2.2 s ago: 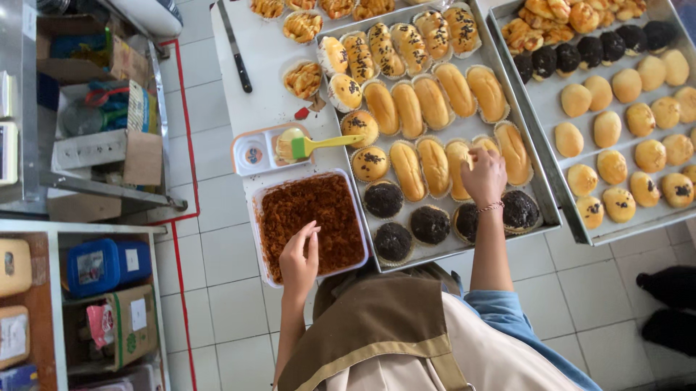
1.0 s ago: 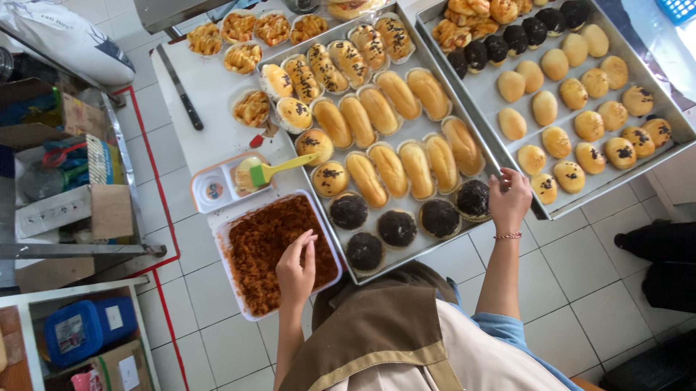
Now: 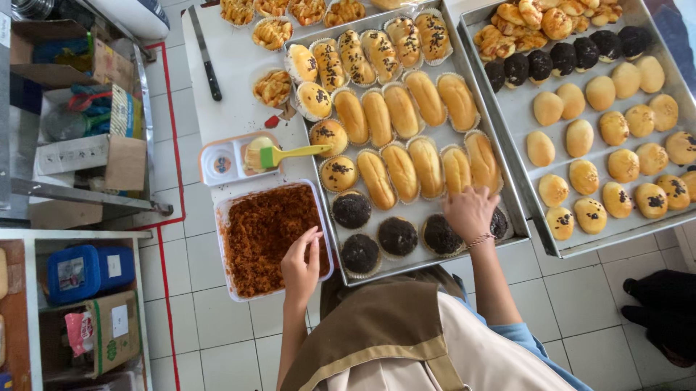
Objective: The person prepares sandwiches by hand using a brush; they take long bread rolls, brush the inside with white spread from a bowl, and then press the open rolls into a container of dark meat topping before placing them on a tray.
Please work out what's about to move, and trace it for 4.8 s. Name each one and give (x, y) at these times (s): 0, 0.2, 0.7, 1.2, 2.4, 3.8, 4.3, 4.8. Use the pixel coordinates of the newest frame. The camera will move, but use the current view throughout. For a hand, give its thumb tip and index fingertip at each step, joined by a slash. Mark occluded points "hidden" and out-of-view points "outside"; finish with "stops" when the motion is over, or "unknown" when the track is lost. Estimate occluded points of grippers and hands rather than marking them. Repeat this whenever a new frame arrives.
left hand: (315, 240)/(315, 228) (315, 239)/(315, 227) (310, 239)/(311, 228) (309, 235)/(310, 224) (307, 230)/(306, 219) (296, 237)/(281, 226) (299, 235)/(284, 225) (292, 233)/(279, 225)
right hand: (440, 201)/(451, 201) (448, 202)/(461, 204) (500, 184)/(511, 178) (478, 177)/(494, 169) (408, 85)/(407, 68) (517, 119)/(512, 98) (481, 146)/(482, 129) (465, 152)/(464, 136)

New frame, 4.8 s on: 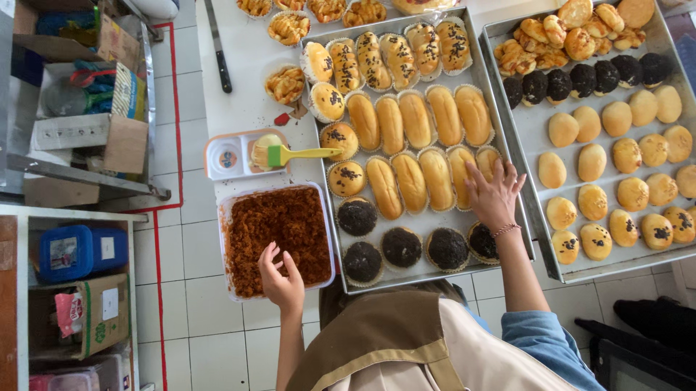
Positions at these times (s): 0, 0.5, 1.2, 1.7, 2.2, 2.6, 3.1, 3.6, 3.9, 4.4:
yellow and green pastry brush: (294, 154) (294, 154) (294, 154) (294, 154) (294, 154) (294, 154) (294, 154) (294, 154) (294, 154) (309, 125)
long golden bread roll: (410, 182) (410, 182) (410, 182) (410, 182) (406, 184) (423, 185) (330, 233) (239, 264) (236, 251) (208, 236)
left hand: (286, 252)/(273, 244) (287, 252)/(275, 244) (288, 251)/(277, 244) (287, 252)/(278, 245) (287, 251)/(278, 243) (290, 247)/(282, 237) (358, 221)/(338, 191) (302, 246)/(279, 201) (276, 243)/(262, 207) (259, 231)/(239, 207)
right hand: (467, 182)/(467, 164) (463, 179)/(468, 161) (403, 179)/(411, 156) (398, 176)/(410, 153) (399, 177)/(414, 150) (404, 177)/(425, 145) (356, 190)/(355, 171) (297, 224)/(292, 199) (294, 195)/(288, 187) (325, 117)/(326, 120)

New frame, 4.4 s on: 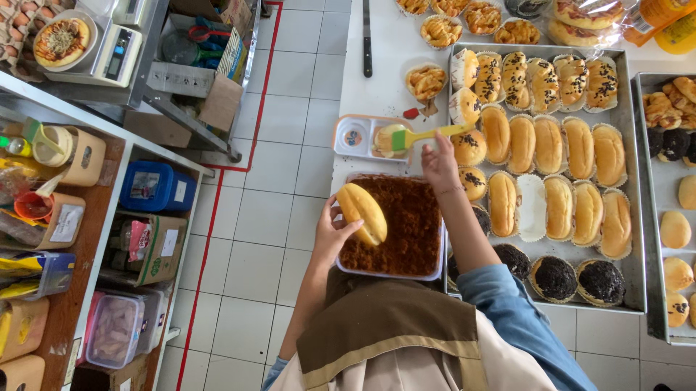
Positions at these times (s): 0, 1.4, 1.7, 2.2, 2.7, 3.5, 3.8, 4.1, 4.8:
yellow and green pastry brush: (420, 136) (438, 166) (450, 177) (441, 199) (434, 158) (453, 165) (438, 180) (448, 190) (452, 180)
long golden bread roll: (362, 214) (399, 179) (395, 181) (391, 177) (406, 192) (383, 177) (391, 178) (372, 171) (352, 174)
left hand: (361, 223)/(341, 195) (389, 181)/(375, 157) (390, 182)/(373, 160) (386, 178)/(368, 156) (397, 192)/(382, 164) (379, 186)/(358, 157) (380, 186)/(359, 159) (364, 184)/(342, 158) (349, 190)/(322, 167)
right hand: (438, 132)/(433, 135) (464, 172)/(452, 174) (473, 181)/(464, 180) (454, 194)/(450, 195) (440, 155)/(440, 154) (475, 152)/(474, 150) (452, 178)/(450, 176) (461, 180)/(457, 179) (466, 170)/(466, 170)

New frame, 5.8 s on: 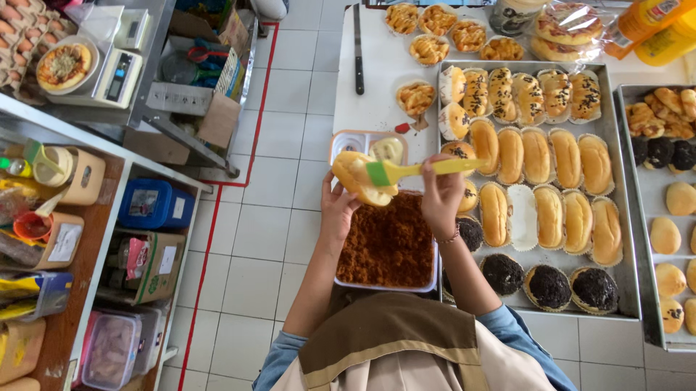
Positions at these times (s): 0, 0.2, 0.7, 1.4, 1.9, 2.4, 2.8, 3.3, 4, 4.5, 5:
yellow and green pastry brush: (413, 171) (420, 190) (393, 183) (445, 138) (414, 140) (440, 164) (398, 229) (402, 232) (394, 251) (403, 243) (438, 191)
long golden bread roll: (363, 179) (351, 178) (361, 184) (345, 198) (334, 199) (363, 192) (345, 187) (344, 193) (342, 193) (344, 194) (347, 216)
left hand: (354, 191)/(335, 168) (344, 190)/(323, 166) (355, 195)/(333, 172) (325, 195)/(335, 179) (319, 202)/(335, 190) (353, 180)/(367, 170) (337, 173)/(347, 163) (337, 177)/(343, 165) (337, 181)/(338, 165) (332, 180)/(340, 168) (332, 242)/(350, 185)
right hand: (430, 164)/(429, 163) (431, 182)/(429, 182) (392, 182)/(393, 179) (456, 141)/(457, 138) (419, 138)/(418, 138) (460, 162)/(460, 159) (422, 224)/(411, 224) (410, 223)/(406, 221) (413, 247)/(406, 249) (409, 240)/(409, 238) (446, 196)/(445, 195)

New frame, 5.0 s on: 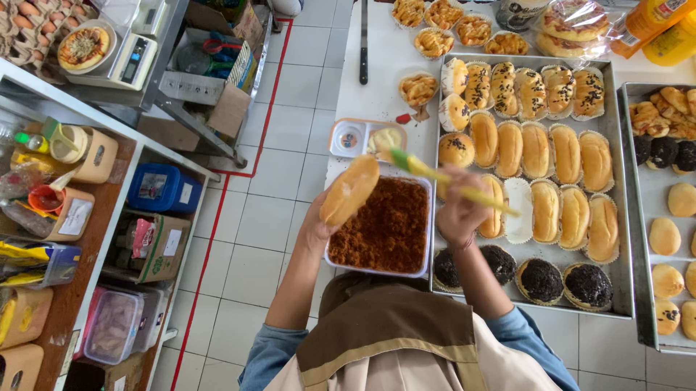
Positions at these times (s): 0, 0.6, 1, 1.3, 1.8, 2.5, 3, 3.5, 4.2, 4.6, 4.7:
yellow and green pastry brush: (444, 178) (522, 213) (602, 266) (633, 299) (612, 276) (397, 218) (368, 238) (376, 244) (385, 246) (397, 236) (398, 231)
long golden bread roll: (349, 191) (350, 190) (351, 216) stops
long golden bread roll: (490, 209) (490, 209) (490, 209) (490, 213) (539, 194) (358, 164) (298, 185) (306, 186) (298, 193) (321, 196) (330, 192)
left hand: (335, 223)/(356, 169) (355, 203)/(348, 186) (456, 192)/(465, 181) (464, 208)/(486, 207) (495, 223)/(498, 199) (373, 168)/(351, 139) (342, 183)/(314, 156) (348, 187)/(320, 153) (348, 198)/(309, 163) (350, 204)/(323, 164) (352, 198)/(328, 165)
right hand: (451, 184)/(451, 183) (547, 223)/(555, 221) (637, 287)/(635, 285) (667, 321)/(668, 320) (653, 292)/(651, 291) (388, 218)/(388, 208) (365, 240)/(359, 229) (370, 250)/(369, 239) (379, 250)/(376, 242) (395, 230)/(390, 226) (397, 221)/(392, 217)

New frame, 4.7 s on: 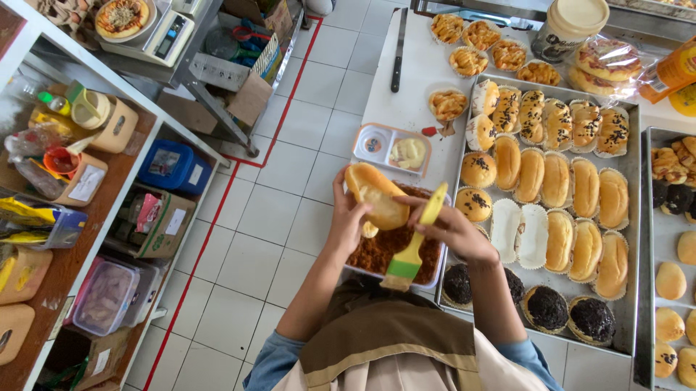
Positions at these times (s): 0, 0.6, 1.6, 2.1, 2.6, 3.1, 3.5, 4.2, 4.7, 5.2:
yellow and green pastry brush: (416, 239) (428, 138) (436, 189) (427, 179) (419, 233) (430, 169) (460, 141) (446, 141) (463, 146) (447, 179)
long golden bread roll: (377, 195) (357, 188) (376, 186) (391, 197) (375, 186) (391, 200) (367, 202) (346, 185) (379, 186) (375, 193)
left hand: (370, 202)/(347, 167) (356, 185)/(340, 177) (376, 182)/(377, 173) (391, 200)/(373, 170) (370, 185)/(352, 162) (391, 201)/(379, 173) (351, 193)/(361, 185) (327, 177)/(344, 169) (367, 170)/(380, 158) (366, 177)/(379, 163)
right hand: (416, 229)/(411, 225) (437, 133)/(434, 134) (457, 182)/(452, 181) (433, 171)/(431, 172) (424, 226)/(422, 225) (438, 162)/(436, 162) (475, 137)/(474, 136) (466, 137)/(468, 138) (484, 142)/(481, 142) (460, 189)/(461, 190)

